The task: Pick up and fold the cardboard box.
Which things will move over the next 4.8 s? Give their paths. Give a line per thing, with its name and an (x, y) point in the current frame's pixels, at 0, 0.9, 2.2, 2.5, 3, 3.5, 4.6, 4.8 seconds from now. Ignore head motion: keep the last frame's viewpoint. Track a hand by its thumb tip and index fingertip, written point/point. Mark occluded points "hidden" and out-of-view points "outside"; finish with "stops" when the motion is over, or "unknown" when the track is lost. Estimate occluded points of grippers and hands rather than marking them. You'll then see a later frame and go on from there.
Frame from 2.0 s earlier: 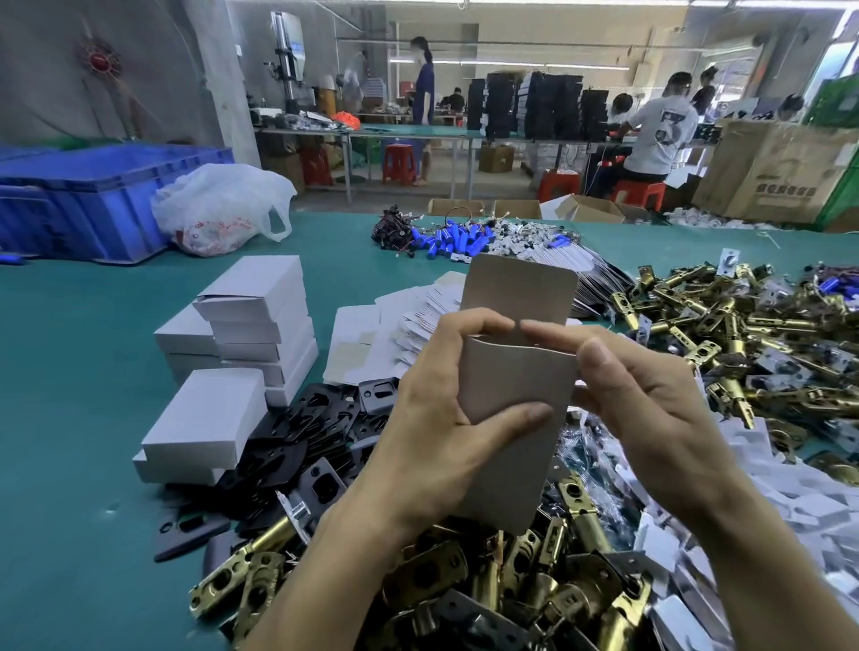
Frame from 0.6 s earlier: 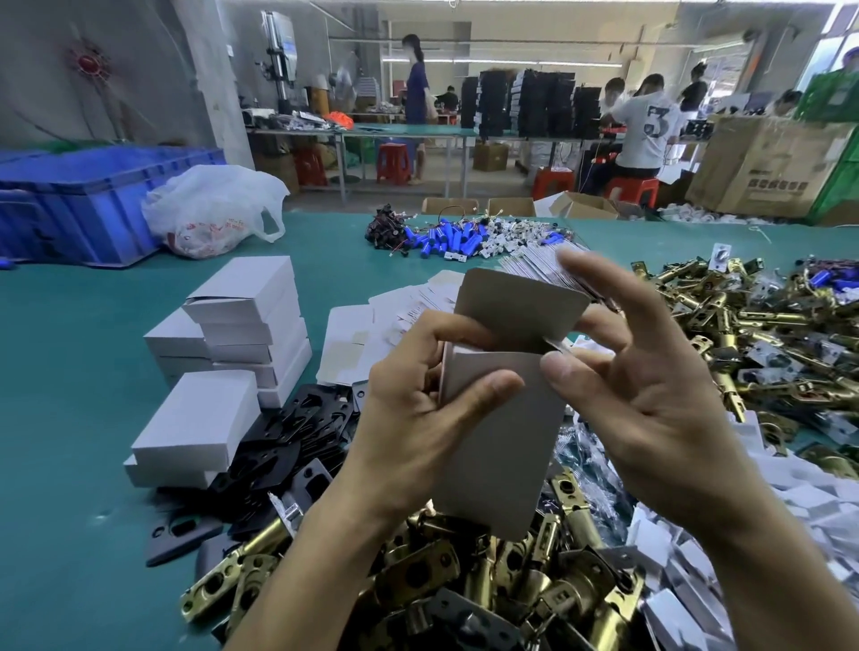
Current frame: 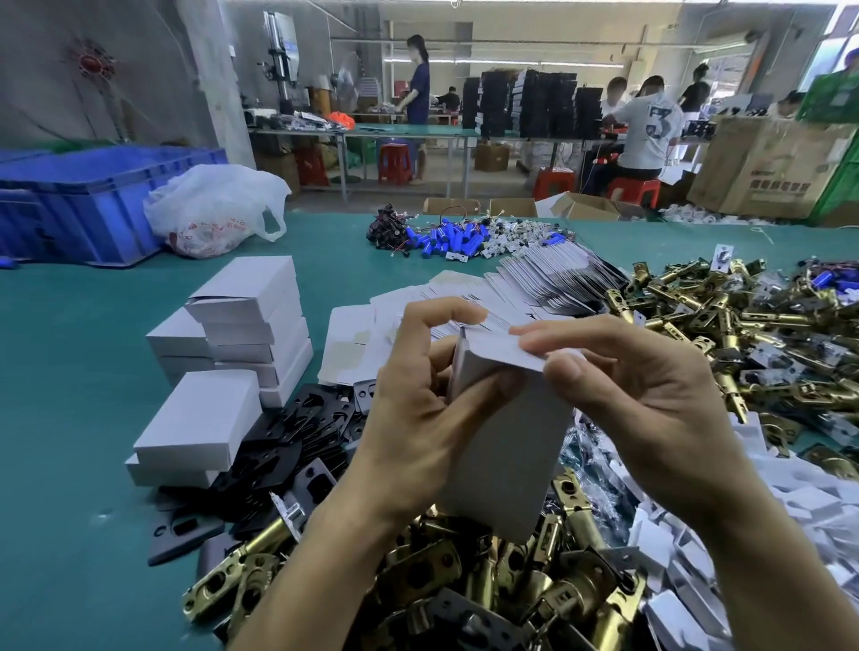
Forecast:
white cardboard box: (507, 432) (516, 435) (504, 446) (494, 441) (505, 427) (455, 376) (460, 328) (478, 335)
brass door latch: hidden hidden hidden hidden hidden hidden (534, 459) (530, 437)
left hand: (522, 367)/(489, 311) (534, 377)/(497, 302) (512, 365)/(499, 333) (492, 355)/(473, 343) (521, 372)/(503, 332) (420, 306)/(404, 278) (509, 377)/(426, 290) (513, 391)/(448, 303)
right hand: (564, 355)/(525, 344) (567, 348)/(565, 340) (559, 407)/(533, 347) (509, 398)/(507, 348) (540, 372)/(536, 335) (502, 403)/(486, 357) (531, 415)/(535, 406) (510, 454)/(520, 420)

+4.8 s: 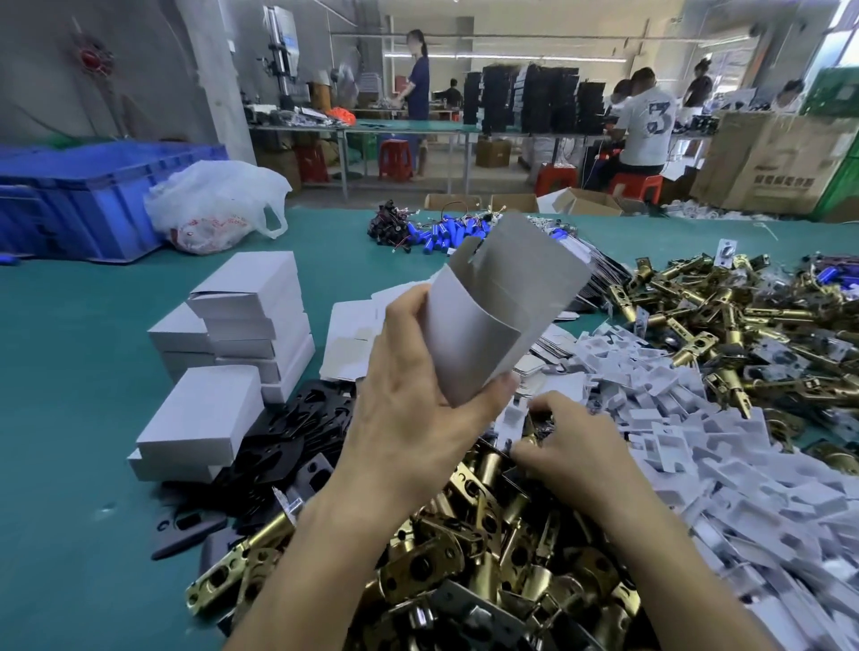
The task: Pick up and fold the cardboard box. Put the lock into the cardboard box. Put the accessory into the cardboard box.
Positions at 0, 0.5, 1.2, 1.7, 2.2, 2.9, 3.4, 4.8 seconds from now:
white cardboard box: (481, 329) (479, 337) (536, 370) (503, 352) (485, 336) (439, 341) (483, 366) (482, 365)
brass door latch: (533, 432) (637, 331) (634, 292) (518, 331) (498, 307) hidden hidden hidden
left hand: (516, 385)/(450, 297) (494, 398)/(442, 294) (547, 432)/(505, 320) (537, 406)/(473, 313) (538, 398)/(453, 308) (492, 372)/(459, 342) (518, 411)/(488, 367) (511, 402)/(483, 370)
right hand: (512, 450)/(522, 416) (586, 351)/(623, 286) (593, 285)/(730, 240) (575, 290)/(562, 313) (479, 381)/(508, 336) (645, 427)/(648, 397) (666, 410)/(649, 374) (527, 305)/(520, 262)

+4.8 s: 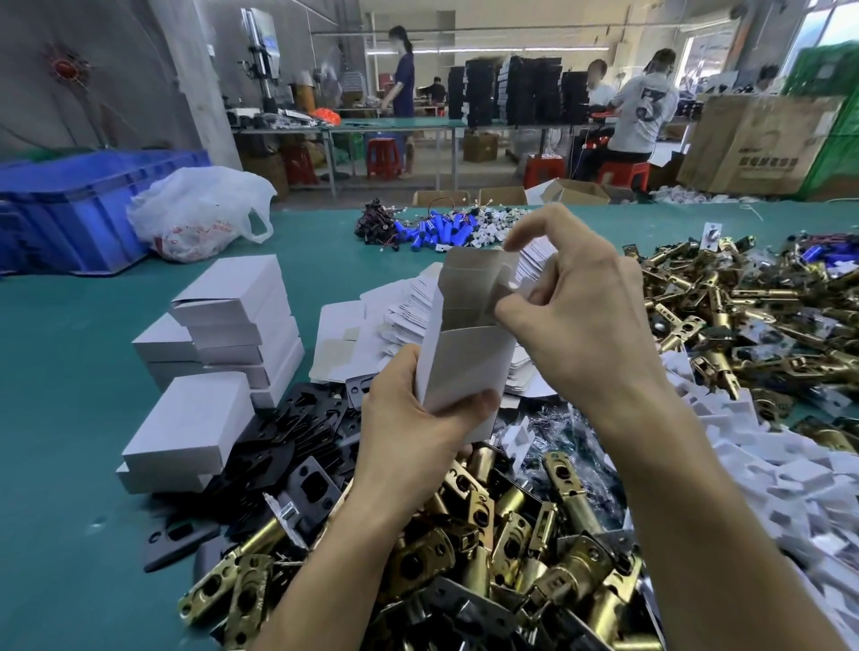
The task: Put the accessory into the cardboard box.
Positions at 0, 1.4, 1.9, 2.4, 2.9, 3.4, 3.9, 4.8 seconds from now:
white cardboard box: (467, 360) (469, 356) (472, 352) (507, 366) (524, 364) (524, 365) (512, 371) (476, 406)
black strike plate: hidden hidden hidden hidden hidden (320, 452) (422, 333) (464, 337)
left hand: (497, 395)/(468, 364) (495, 398)/(458, 369) (505, 404)/(470, 347) (506, 457)/(485, 344) (323, 511)/(335, 459) (337, 455)/(317, 447) (396, 295)/(394, 296) (481, 317)/(468, 325)
right hand: (508, 297)/(498, 254) (508, 295)/(500, 333) (481, 373)/(510, 286) (491, 421)/(491, 356) (508, 412)/(517, 351) (508, 412)/(518, 351) (503, 420)/(506, 358) (478, 455)/(468, 384)

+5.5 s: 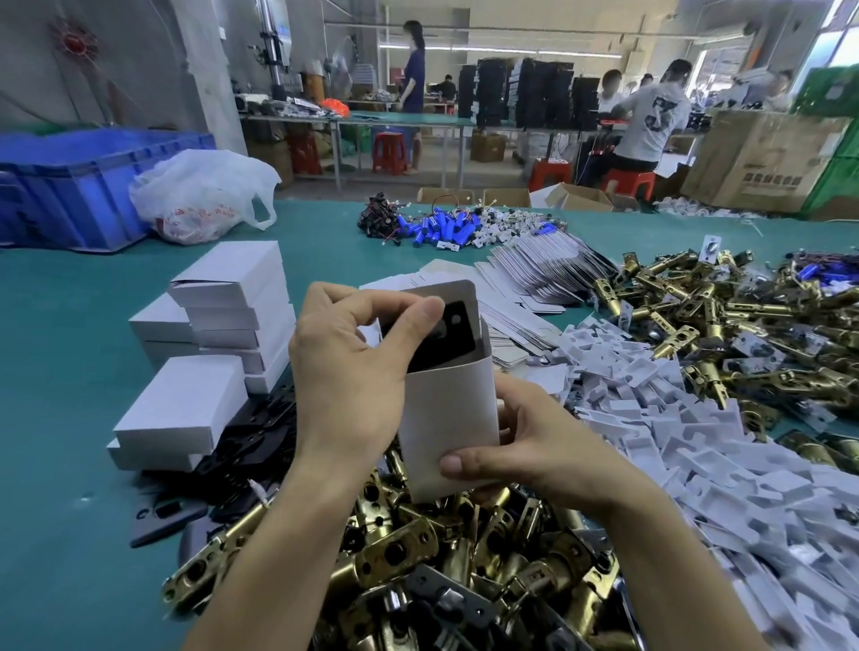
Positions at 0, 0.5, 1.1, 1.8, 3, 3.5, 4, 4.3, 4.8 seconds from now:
white cardboard box: (448, 409) (448, 411) (464, 386) (454, 391) (439, 330) (446, 337) (469, 365) (495, 401) (485, 393)
black strike plate: (440, 338) (445, 348) (468, 330) hidden hidden hidden hidden hidden hidden
small clear bag of screws: hidden hidden hidden hidden (547, 421) (536, 431) (579, 321) (573, 295) (479, 327)
left hand: (441, 296)/(437, 304) (458, 318)/(449, 316) (455, 318)/(474, 307) (447, 321)/(445, 303) (468, 354)/(440, 317) (471, 359)/(444, 320) (486, 394)/(473, 348) (505, 438)/(500, 385) (512, 422)/(509, 379)
right hand: (444, 458)/(438, 395) (445, 459)/(437, 389) (451, 438)/(456, 367) (453, 442)/(451, 373) (543, 417)/(552, 414) (541, 423)/(536, 431) (603, 325)/(603, 327) (596, 281)/(606, 270) (507, 326)/(486, 343)

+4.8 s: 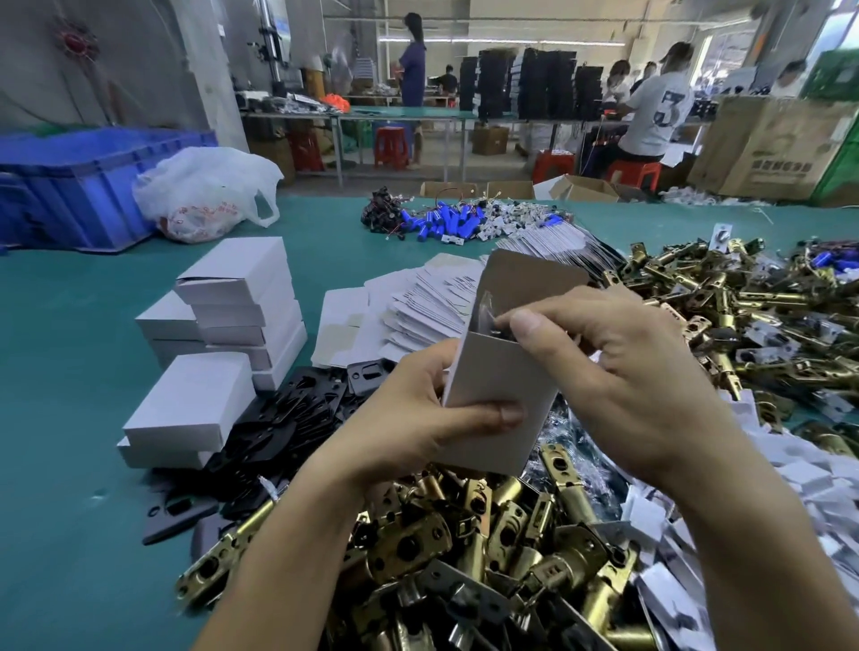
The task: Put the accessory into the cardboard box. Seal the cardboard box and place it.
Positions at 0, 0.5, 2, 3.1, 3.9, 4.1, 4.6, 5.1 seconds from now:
white cardboard box: (497, 387) (499, 377) (498, 376) (516, 391) stops
left hand: (525, 416)/(521, 372) (517, 413)/(526, 376) (498, 362)/(481, 301) (510, 383)/(488, 308) (513, 379)/(504, 303) (511, 381)/(501, 305) (516, 386)/(492, 299) (518, 386)/(498, 297)
right hand: (519, 317)/(497, 335) (487, 373)/(461, 326) (531, 329)/(528, 298) (539, 310)/(551, 298) (563, 327)/(529, 303) (554, 309)/(525, 304) (539, 314)/(561, 325) (545, 326)/(547, 323)

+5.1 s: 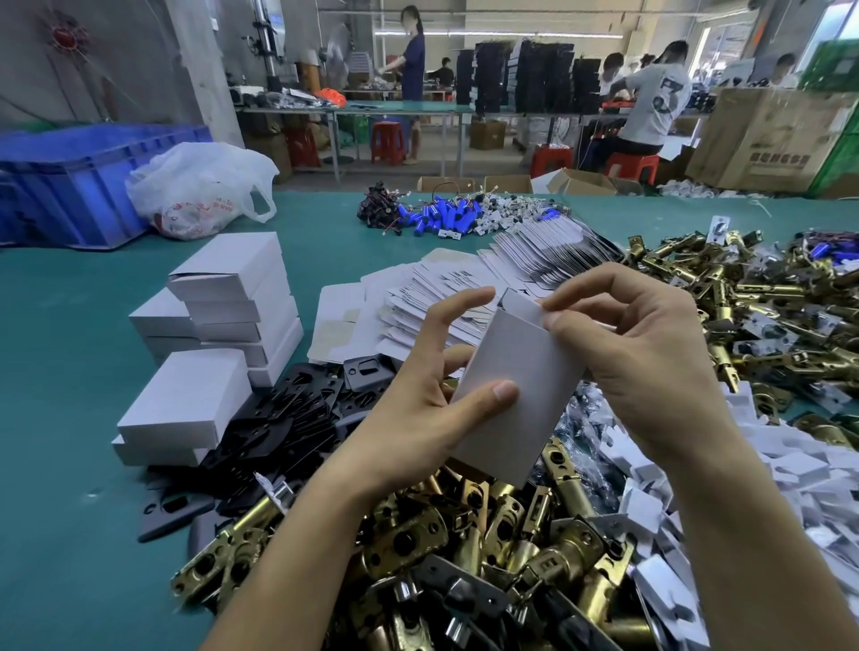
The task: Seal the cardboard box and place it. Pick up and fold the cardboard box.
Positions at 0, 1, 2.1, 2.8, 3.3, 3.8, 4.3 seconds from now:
white cardboard box: (515, 389) (486, 355) (227, 336) (172, 376) stops
flat white cardboard box blank: hidden hidden hidden hidden (428, 304) (427, 312) (376, 314)
left hand: (514, 379)/(493, 290) (482, 338)/(460, 265) (269, 359)/(210, 349) (344, 331)/(337, 304) (410, 353)/(419, 331) (391, 350)/(398, 328) (401, 271)/(373, 298)
right hand: (541, 319)/(543, 316) (504, 324)/(524, 276) (490, 330)/(493, 313) (480, 333)/(466, 333) (443, 322)/(455, 305) (446, 350)/(453, 357) (427, 316)/(440, 319)

